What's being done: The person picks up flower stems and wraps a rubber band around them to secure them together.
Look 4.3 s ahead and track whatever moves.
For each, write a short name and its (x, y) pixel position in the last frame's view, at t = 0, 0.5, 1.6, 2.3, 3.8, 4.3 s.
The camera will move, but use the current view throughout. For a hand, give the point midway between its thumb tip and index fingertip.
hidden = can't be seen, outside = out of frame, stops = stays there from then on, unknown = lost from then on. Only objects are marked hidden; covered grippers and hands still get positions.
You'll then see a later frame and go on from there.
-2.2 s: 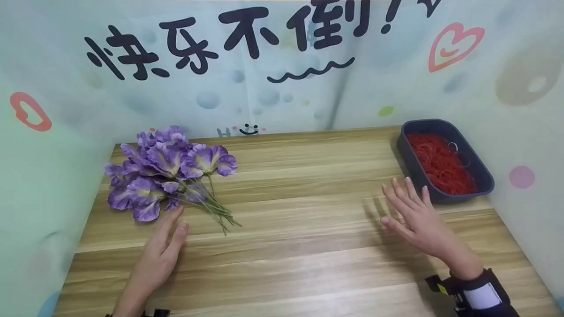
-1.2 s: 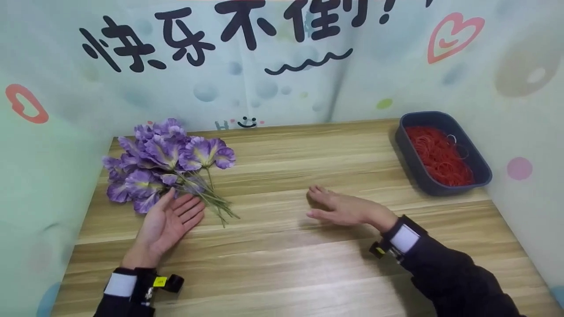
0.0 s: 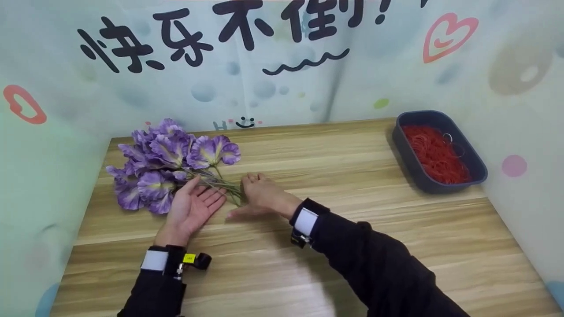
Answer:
bunch of purple artificial flowers: (172, 165) (176, 164) (180, 161) (182, 159) (162, 143) (159, 155)
left hand: (200, 176) (212, 171) (222, 166) (222, 163) unknown
right hand: (234, 190) (241, 182) (251, 178) (251, 179) (240, 206) (232, 207)

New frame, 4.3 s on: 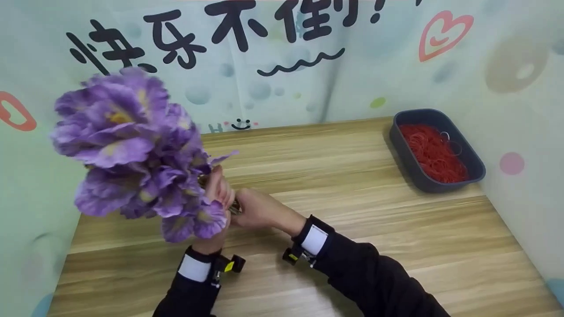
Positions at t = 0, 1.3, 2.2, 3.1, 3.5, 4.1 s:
bunch of purple artificial flowers: (152, 160) (179, 171) (194, 179) (176, 179) stops
left hand: (219, 174) (221, 169) (231, 172) (208, 169) stops
right hand: (229, 211) (265, 196) (278, 195) (314, 181) (395, 130) (412, 136)

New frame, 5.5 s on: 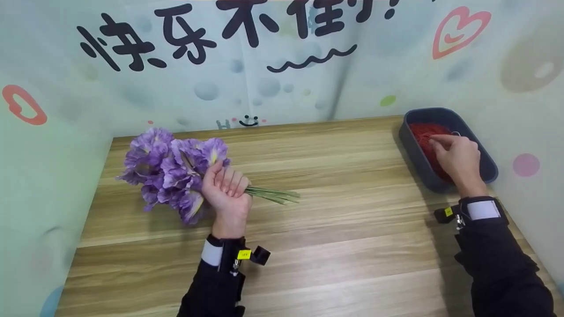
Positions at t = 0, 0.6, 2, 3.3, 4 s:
bunch of purple artificial flowers: (186, 174) (186, 174) (187, 174) (197, 173) (201, 172)
red rubber band: hidden (438, 137) (340, 169) (306, 199) (300, 200)
left hand: (219, 166) (219, 166) (220, 166) (228, 168) (232, 169)
right hand: (429, 132) (442, 125) (344, 156) (309, 187) (302, 194)

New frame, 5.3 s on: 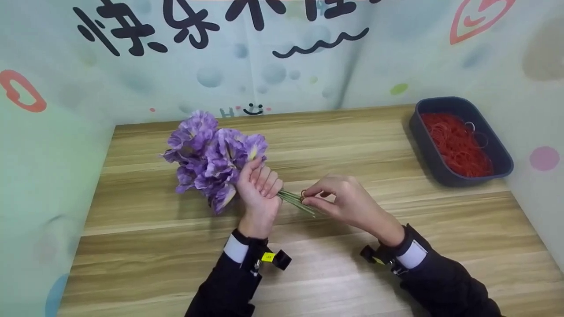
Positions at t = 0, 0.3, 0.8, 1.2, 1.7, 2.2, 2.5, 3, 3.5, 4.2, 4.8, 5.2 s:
bunch of purple artificial flowers: (225, 164) (228, 163) (232, 162) (232, 160) (229, 159) (214, 163) (202, 166) (191, 168) (196, 164) (214, 158) (229, 156) (227, 159)
red rubber band: (302, 196) (300, 195) (302, 197) (302, 198) (298, 203) (291, 207) (286, 206) (281, 208) (287, 204) (302, 196) (312, 195) (308, 198)
left hand: (255, 164) (260, 165) (263, 166) (263, 166) (260, 165) (246, 163) (238, 161) (229, 161) (236, 162) (249, 164) (261, 167) (260, 168)
right hand: (303, 194) (301, 194) (302, 191) (303, 188) (297, 207) (289, 216) (285, 223) (282, 227) (291, 220) (311, 192) (317, 174) (310, 179)

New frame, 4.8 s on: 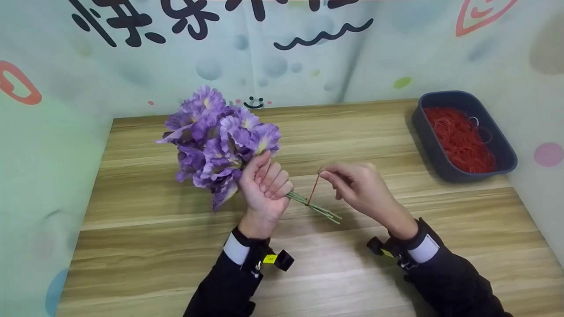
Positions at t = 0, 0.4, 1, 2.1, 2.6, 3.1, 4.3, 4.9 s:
bunch of purple artificial flowers: (229, 151) (227, 153) (222, 156) (196, 158) (191, 157) (193, 157) stops
red rubber band: (313, 190) (309, 193) (305, 200) (287, 202) (287, 201) (288, 199) (296, 190) (297, 189)
left hand: (261, 162) (260, 163) (256, 164) (236, 160) stops
right hand: (319, 169) (311, 175) (298, 189) (282, 218) (281, 219) (286, 216) (315, 195) (319, 190)

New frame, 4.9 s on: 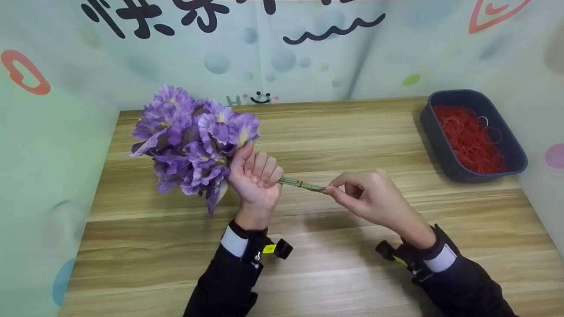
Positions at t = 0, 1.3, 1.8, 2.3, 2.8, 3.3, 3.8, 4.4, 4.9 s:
bunch of purple artificial flowers: (205, 151) (222, 148) (235, 148) (229, 149) (224, 149) (228, 150) (228, 149) (231, 148) (234, 147)
red rubber band: (304, 185) (312, 196) (319, 203) (315, 199) (309, 197) (311, 198) hidden hidden hidden
left hand: (248, 154) (257, 155) (270, 160) (264, 159) (260, 158) (264, 158) (264, 158) stops
right hand: (327, 187) (318, 189) (317, 187) (316, 187) (321, 175) (308, 173) (304, 177) (308, 202) (308, 203)

